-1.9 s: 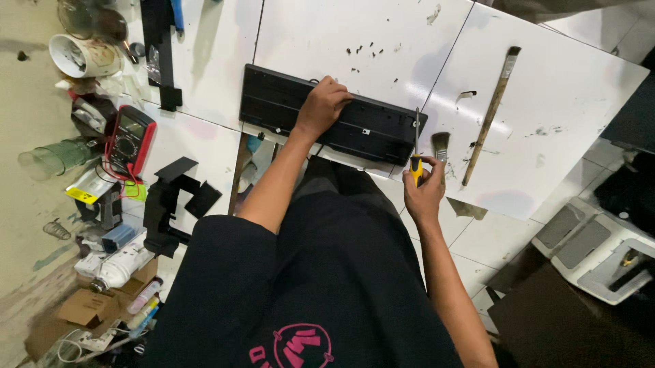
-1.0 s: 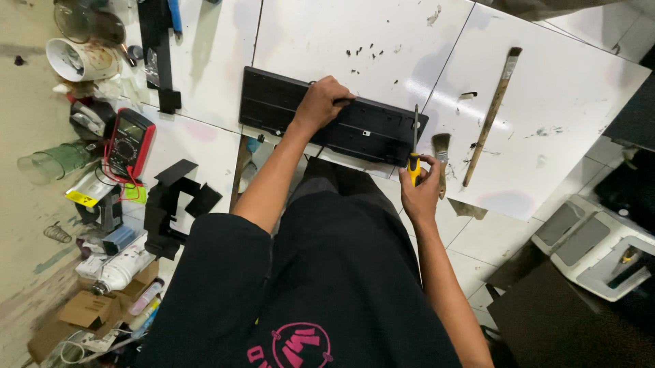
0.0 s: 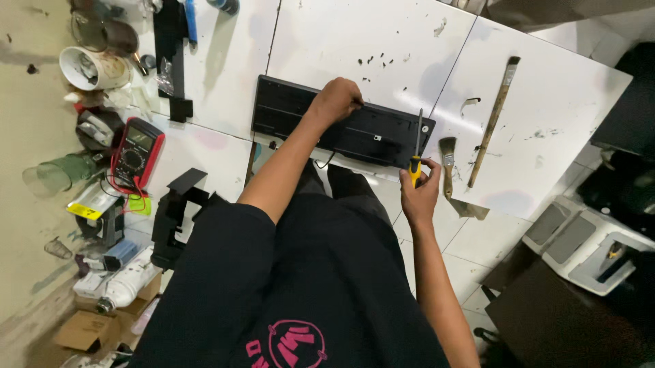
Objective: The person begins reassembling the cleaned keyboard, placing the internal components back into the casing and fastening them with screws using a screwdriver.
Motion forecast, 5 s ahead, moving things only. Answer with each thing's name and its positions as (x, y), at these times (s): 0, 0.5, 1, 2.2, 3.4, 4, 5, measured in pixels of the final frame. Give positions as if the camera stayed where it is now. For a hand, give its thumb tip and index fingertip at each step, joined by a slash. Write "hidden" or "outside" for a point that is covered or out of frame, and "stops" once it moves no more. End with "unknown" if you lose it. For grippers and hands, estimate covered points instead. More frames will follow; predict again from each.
yellow and black screwdriver: (416, 159) (379, 146) (381, 141) (381, 131) (388, 137) (382, 129) (386, 131)
right hand: (404, 174)/(421, 162) (375, 158)/(382, 145) (381, 155)/(387, 139) (381, 145)/(382, 129) (389, 152)/(392, 133) (379, 142)/(383, 130) (387, 145)/(391, 129)

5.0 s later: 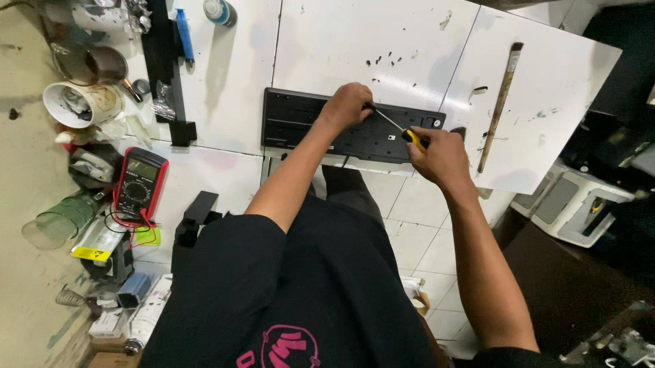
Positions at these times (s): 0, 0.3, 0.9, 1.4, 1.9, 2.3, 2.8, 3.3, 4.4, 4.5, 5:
yellow and black screwdriver: (407, 134) (406, 134) (400, 126) (408, 119) (399, 137) (401, 134) (401, 129) (400, 119) (405, 120) (399, 123) (407, 124)
left hand: (369, 112)/(371, 107) (368, 112)/(372, 109) (371, 112)/(371, 109) (391, 126)/(397, 113) (387, 134)/(396, 129) (396, 135)/(406, 124) (365, 133)/(372, 116) (368, 145)/(362, 120) (360, 139)/(362, 119) (360, 139)/(362, 119) (358, 113)/(364, 108)
right hand: (410, 148)/(411, 131) (410, 147)/(411, 130) (397, 135)/(407, 137) (429, 112)/(438, 108) (406, 150)/(408, 138) (407, 135)/(407, 138) (407, 137)/(405, 134) (407, 129)/(400, 121) (415, 132)/(414, 124) (408, 142)/(405, 133) (411, 135)/(410, 120)

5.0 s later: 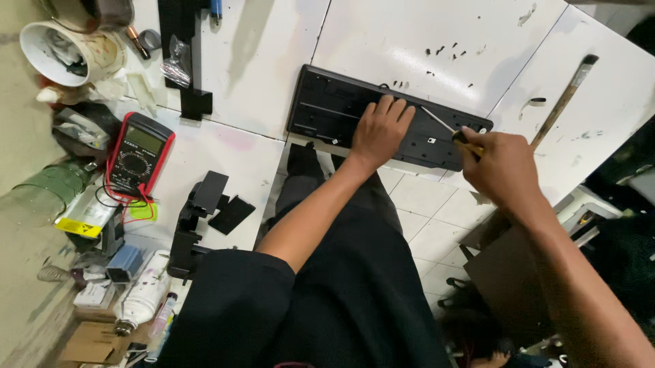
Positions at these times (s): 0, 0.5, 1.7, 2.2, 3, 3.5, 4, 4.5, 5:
yellow and black screwdriver: (458, 137) (453, 130) (441, 148) (441, 141) (456, 137) (453, 136) (454, 138) (457, 130) (457, 129)
left hand: (401, 112)/(410, 108) (412, 107)/(412, 107) (442, 134)/(446, 131) (434, 134)/(446, 129) (400, 132)/(412, 110) (405, 133)/(417, 110) (407, 133)/(420, 113) stops
right hand: (462, 151)/(462, 133) (458, 140)/(459, 128) (443, 168)/(448, 144) (448, 160)/(449, 138) (456, 154)/(457, 139) (450, 156)/(460, 130) (466, 136)/(466, 136) (455, 139)/(457, 130) (478, 154)/(467, 133)

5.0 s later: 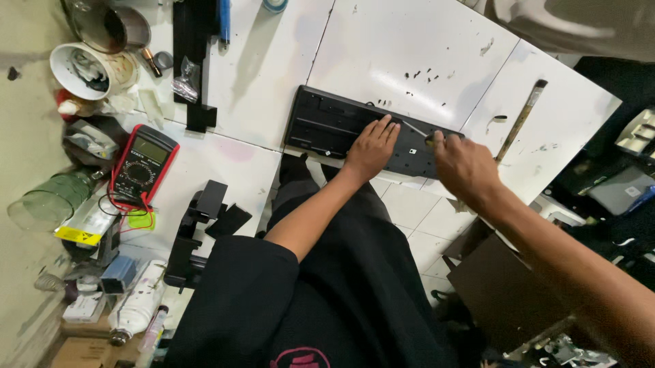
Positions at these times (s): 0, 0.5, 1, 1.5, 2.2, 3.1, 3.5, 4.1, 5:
yellow and black screwdriver: (431, 139) (433, 134) (428, 137) (429, 137) (429, 130) (430, 132) (432, 136) (431, 136) (452, 182)
left hand: (389, 141)/(399, 126) (390, 143)/(398, 131) (391, 140)/(399, 130) (392, 142)/(399, 131) (393, 139)/(399, 130) (396, 137)/(399, 129) (396, 134)/(400, 128) (397, 134)/(399, 128) (367, 143)/(398, 122)
right hand: (450, 160)/(439, 142) (449, 149)/(443, 136) (422, 147)/(440, 133) (445, 159)/(436, 147) (450, 148)/(443, 140) (448, 147)/(446, 140) (434, 133)/(440, 137) (443, 153)/(442, 144) (455, 185)/(450, 186)

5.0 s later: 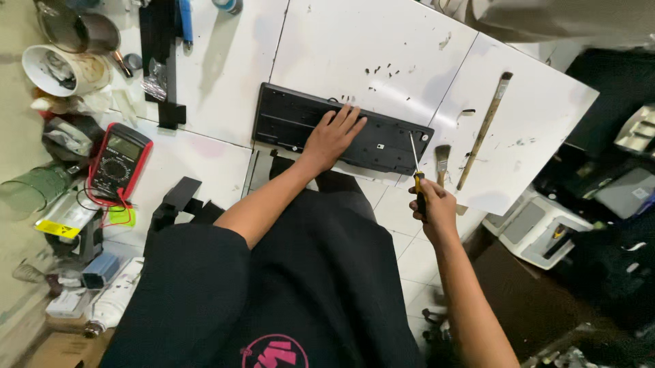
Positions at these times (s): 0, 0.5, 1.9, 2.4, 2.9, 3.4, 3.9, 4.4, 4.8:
yellow and black screwdriver: (419, 177) (417, 163) (394, 149) (394, 147) (392, 146) (387, 150) (388, 150) (393, 148) (396, 144)
left hand: (338, 142)/(363, 119) (348, 129)/(363, 114) (352, 128)/(362, 115) (352, 127)/(362, 115) (353, 128)/(363, 116) (354, 127)/(363, 114) (354, 128)/(364, 115) stops
right hand: (420, 180)/(418, 181) (417, 171)/(418, 164) (403, 152)/(400, 148) (398, 154)/(402, 147) (399, 162)/(395, 143) (392, 171)/(384, 150) (394, 175)/(384, 150) (402, 169)/(386, 151) (401, 164)/(398, 141)

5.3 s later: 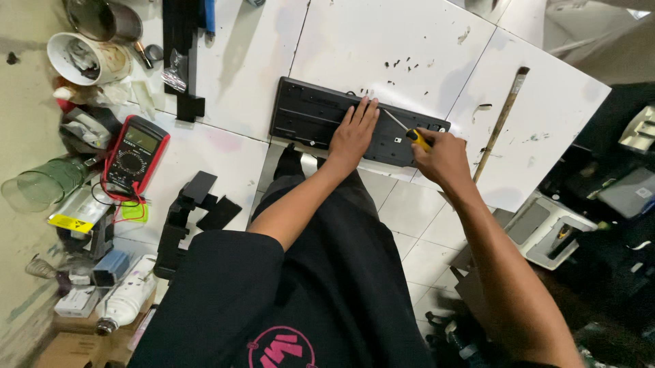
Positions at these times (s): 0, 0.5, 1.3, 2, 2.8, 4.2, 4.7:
yellow and black screwdriver: (411, 134) (408, 125) (417, 129) (377, 137) (375, 134) (367, 109) (368, 107)
black keyboard: (358, 123) (358, 123) (360, 126) (367, 125) (369, 124) (363, 127) (368, 135)
left hand: (363, 129)/(378, 109) (389, 139)/(396, 106) (377, 139)/(389, 127) (336, 131)/(341, 119) (333, 119)/(343, 106) (364, 109)/(366, 107) (365, 113)/(358, 111)
right hand: (414, 148)/(417, 132) (410, 119)/(410, 138) (422, 135)/(426, 139) (382, 147)/(383, 134) (377, 146)/(379, 133) (355, 91)/(382, 93) (367, 114)/(373, 112)

